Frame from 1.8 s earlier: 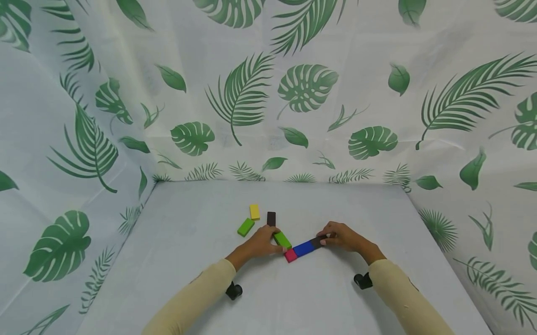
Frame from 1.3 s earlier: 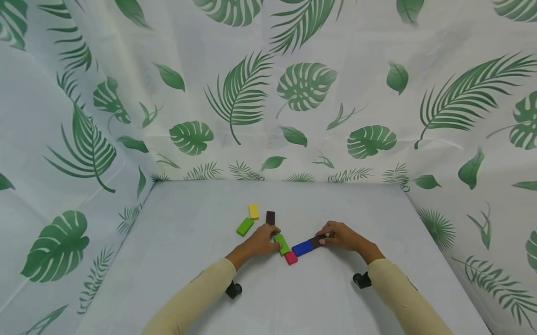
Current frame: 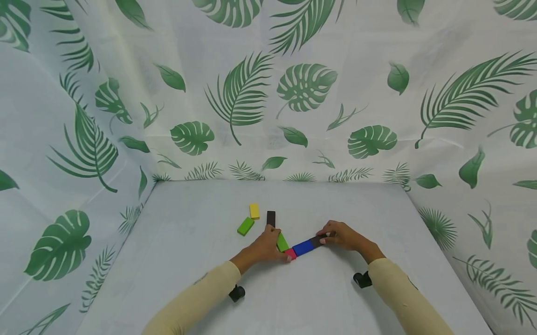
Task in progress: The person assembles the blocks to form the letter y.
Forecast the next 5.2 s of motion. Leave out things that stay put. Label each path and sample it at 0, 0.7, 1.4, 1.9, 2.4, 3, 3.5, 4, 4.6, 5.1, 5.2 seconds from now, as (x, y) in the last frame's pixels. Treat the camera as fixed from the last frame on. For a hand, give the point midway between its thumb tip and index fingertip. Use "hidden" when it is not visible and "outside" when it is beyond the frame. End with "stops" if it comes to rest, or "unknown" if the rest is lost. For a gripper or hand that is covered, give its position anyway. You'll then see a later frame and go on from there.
left hand: (295, 243) (291, 236) (290, 233) (290, 235) (291, 235) (286, 227) (281, 217) stops

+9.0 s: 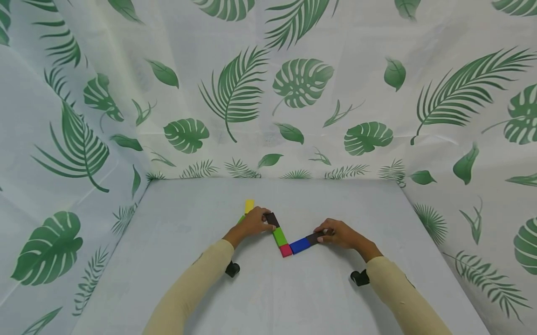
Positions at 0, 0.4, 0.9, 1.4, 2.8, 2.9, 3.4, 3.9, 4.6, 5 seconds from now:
green block: (243, 219) (243, 219) (242, 222) (242, 226) (242, 227) (242, 227) (243, 230) (248, 237) (253, 245) (259, 249)
left hand: (282, 220) (282, 219) (271, 207) (254, 211) (251, 230) (251, 229) (252, 233) (256, 240) (262, 247) (267, 251)

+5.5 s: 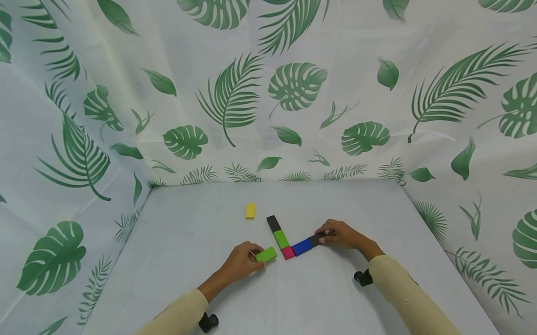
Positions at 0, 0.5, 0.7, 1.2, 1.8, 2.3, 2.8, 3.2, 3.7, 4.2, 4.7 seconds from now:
left hand: (274, 257) (280, 258) (281, 258) (283, 260) (282, 260) (282, 260) (283, 259) (283, 261) (281, 251) (266, 223) (261, 211)

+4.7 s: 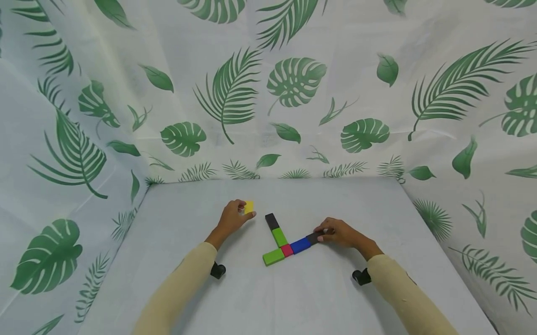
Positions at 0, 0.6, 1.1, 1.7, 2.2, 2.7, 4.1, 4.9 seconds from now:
yellow block: (249, 207) (249, 207) (250, 207) (251, 208) (249, 211) (249, 216) (247, 238) (248, 256)
left hand: (259, 209) (260, 209) (260, 210) (258, 210) (257, 212) (257, 217) (254, 242) (257, 259)

